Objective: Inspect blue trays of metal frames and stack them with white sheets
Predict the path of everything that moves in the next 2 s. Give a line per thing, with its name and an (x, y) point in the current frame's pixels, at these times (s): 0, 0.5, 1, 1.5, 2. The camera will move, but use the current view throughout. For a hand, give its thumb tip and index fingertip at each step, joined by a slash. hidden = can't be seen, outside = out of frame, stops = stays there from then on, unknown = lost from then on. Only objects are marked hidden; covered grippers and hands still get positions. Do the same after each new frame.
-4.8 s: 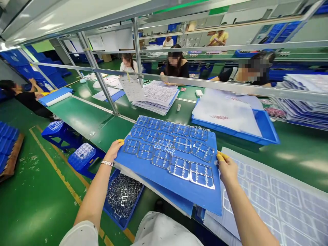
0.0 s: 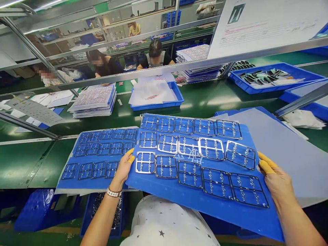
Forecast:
blue tray of metal frames: (191, 164) (192, 162) (189, 160) (183, 158) (174, 157)
left hand: (136, 154)/(136, 148) (137, 153)/(138, 147) (134, 153)/(135, 146) (131, 153)/(130, 146) (125, 152)/(125, 146)

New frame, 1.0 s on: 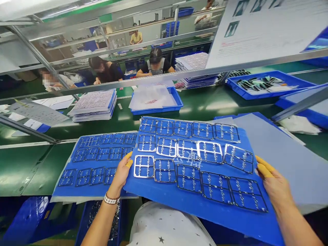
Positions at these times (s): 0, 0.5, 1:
blue tray of metal frames: (190, 166) (183, 163) (175, 163)
left hand: (135, 158)/(135, 151) (131, 158)/(130, 151) (125, 157)/(124, 150)

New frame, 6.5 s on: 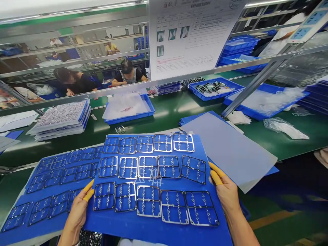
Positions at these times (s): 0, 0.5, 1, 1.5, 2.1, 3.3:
blue tray of metal frames: (150, 182) (151, 181) (145, 181) (142, 182) (145, 183) (165, 183)
left hand: (94, 188)/(94, 181) (96, 188)/(96, 180) (94, 190)/(93, 181) (92, 189)/(92, 182) (94, 187)/(93, 180) (106, 186)/(107, 177)
right hand: (209, 171)/(207, 163) (209, 169)/(207, 162) (207, 167)/(204, 160) (205, 167)/(201, 160) (206, 168)/(202, 162) unknown

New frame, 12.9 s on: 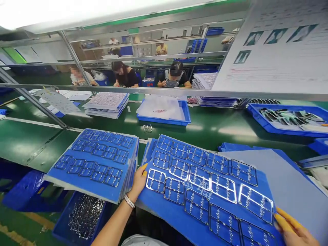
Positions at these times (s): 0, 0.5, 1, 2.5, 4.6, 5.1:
blue tray of metal frames: (200, 189) (184, 168) (184, 175) (183, 179) stops
translucent white sheet: hidden hidden hidden hidden outside (148, 242)
left hand: (145, 171)/(148, 163) (139, 169)/(142, 161) (137, 167)/(140, 162) unknown

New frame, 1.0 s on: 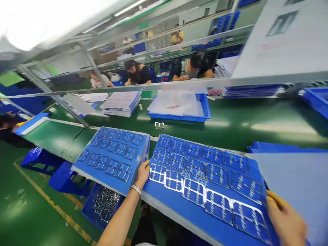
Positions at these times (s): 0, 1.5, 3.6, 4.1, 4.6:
translucent white sheet: hidden hidden outside (154, 241) (186, 239)

